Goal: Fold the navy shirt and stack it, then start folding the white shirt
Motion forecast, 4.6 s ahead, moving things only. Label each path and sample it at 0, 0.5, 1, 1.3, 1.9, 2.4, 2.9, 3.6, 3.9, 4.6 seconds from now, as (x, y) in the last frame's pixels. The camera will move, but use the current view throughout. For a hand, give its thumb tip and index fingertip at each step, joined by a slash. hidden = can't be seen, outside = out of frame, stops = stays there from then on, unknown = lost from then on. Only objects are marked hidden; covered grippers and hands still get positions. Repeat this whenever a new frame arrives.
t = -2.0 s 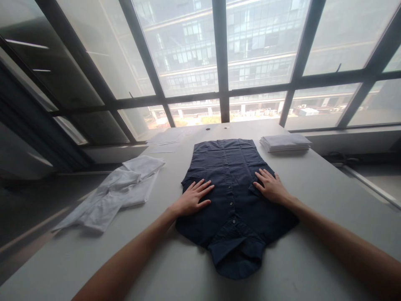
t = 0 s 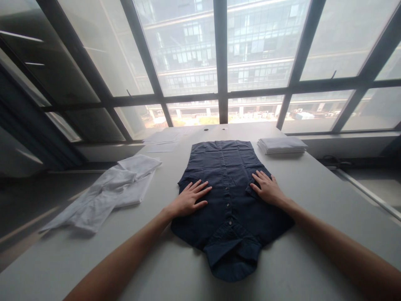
navy button-up shirt: (228, 199) (228, 199) (228, 199) (228, 199) (228, 198) (229, 198) (229, 199) (227, 195) (227, 195) (228, 189)
left hand: (207, 203)/(212, 188) (207, 203)/(213, 190) (199, 187)/(196, 176) (201, 191)/(199, 178) (201, 193)/(200, 179) (201, 193)/(200, 180) (201, 193)/(200, 180) (205, 204)/(210, 189) (210, 252)/(223, 232) (216, 241)/(214, 240)
right hand: (252, 184)/(251, 175) (252, 183)/(255, 171) (252, 183)/(255, 173) (252, 183)/(257, 172) (263, 173)/(269, 168) (268, 176)/(268, 177) (260, 176)/(261, 167) (254, 184)/(252, 175) (254, 222)/(252, 226) (252, 236)/(257, 239)

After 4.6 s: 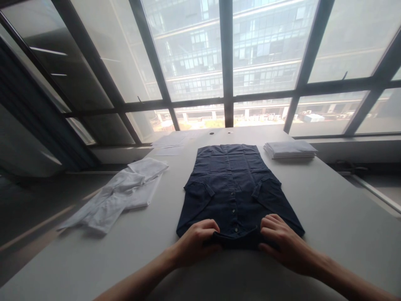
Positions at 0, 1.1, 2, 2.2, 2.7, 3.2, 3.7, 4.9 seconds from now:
left hand: (221, 248)/(220, 246) (223, 260)/(235, 232) (218, 235)/(228, 216) (208, 212)/(216, 201) (201, 163)/(203, 161) (200, 175)/(195, 176) (201, 172)/(203, 168) (199, 174)/(201, 168)
right hand: (259, 245)/(264, 248) (259, 260)/(241, 235) (264, 260)/(246, 239) (260, 254)/(250, 244) (253, 255)/(252, 249) (284, 233)/(289, 244) (298, 207)/(295, 199) (296, 194)/(289, 184)

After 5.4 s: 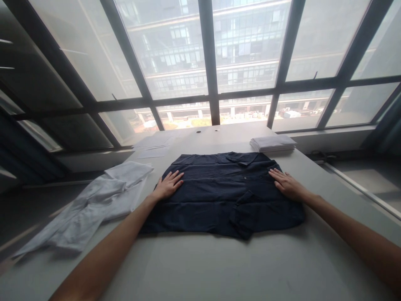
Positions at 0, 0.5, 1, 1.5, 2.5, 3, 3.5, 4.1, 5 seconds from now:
navy button-up shirt: (224, 191) (223, 194) (222, 194) (222, 194) (223, 195) (225, 194) (224, 190) (225, 180) (226, 178)
left hand: (182, 180)/(184, 173) (179, 185)/(179, 177) (178, 186)/(179, 178) (178, 185)/(178, 178) (164, 216)/(169, 209) (157, 247)/(165, 231) (148, 220)/(149, 222) (166, 183)/(165, 184) (216, 196)/(221, 184)
right hand: (275, 181)/(267, 173) (275, 182)/(267, 173) (284, 176)/(274, 166) (272, 183)/(268, 173) (284, 211)/(276, 206) unknown

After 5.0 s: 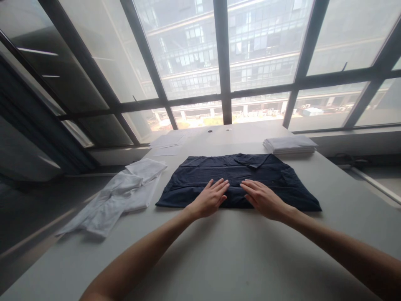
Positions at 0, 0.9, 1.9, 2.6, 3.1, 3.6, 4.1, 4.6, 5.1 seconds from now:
left hand: (225, 197)/(231, 185) (235, 209)/(237, 189) (175, 203)/(177, 191) (188, 205)/(192, 192) (188, 204)/(191, 192) (197, 202)/(201, 192) (222, 209)/(230, 199) stops
right hand: (246, 197)/(238, 186) (270, 208)/(263, 189) unknown

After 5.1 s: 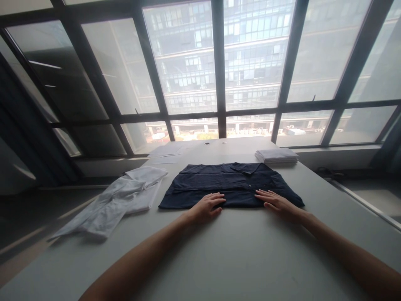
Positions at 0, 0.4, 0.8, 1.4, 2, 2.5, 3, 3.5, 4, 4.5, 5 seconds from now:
left hand: (221, 210)/(228, 201) (221, 210)/(227, 201) (221, 210)/(227, 201) (220, 211)/(226, 201) (219, 211)/(226, 200) (221, 210)/(227, 201) (219, 210)/(223, 198) (219, 205)/(223, 196) (215, 198)/(215, 200) (215, 213)/(211, 212) (215, 207)/(215, 208)
right hand: (263, 205)/(254, 196) (262, 205)/(254, 196) (261, 205)/(253, 197) (261, 206)/(253, 196) (261, 206)/(252, 196) (261, 206)/(253, 196) (262, 209)/(253, 197) (264, 205)/(256, 197) (264, 202)/(262, 203) (265, 202)/(276, 211) (264, 202)/(266, 208)

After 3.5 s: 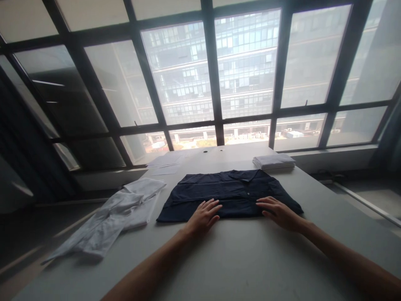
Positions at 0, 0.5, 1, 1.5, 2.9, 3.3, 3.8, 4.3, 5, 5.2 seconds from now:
navy button-up shirt: (226, 195) (228, 195) (227, 200) (227, 202) (228, 212) (227, 212) (229, 212) (230, 217) stops
left hand: (218, 217)/(223, 206) (214, 209)/(214, 211) (215, 225)/(210, 224) (215, 218)/(214, 220) (188, 187)/(191, 181) (184, 184)/(186, 183) (178, 187)/(183, 187) (189, 203)/(193, 200) (231, 203)/(230, 194) (231, 202)/(230, 194)
right hand: (263, 214)/(255, 206) (263, 211)/(262, 212) (264, 211)/(276, 220) (263, 212)/(266, 217) (254, 178)/(251, 175) (253, 179)/(251, 177) (265, 184)/(264, 185) unknown

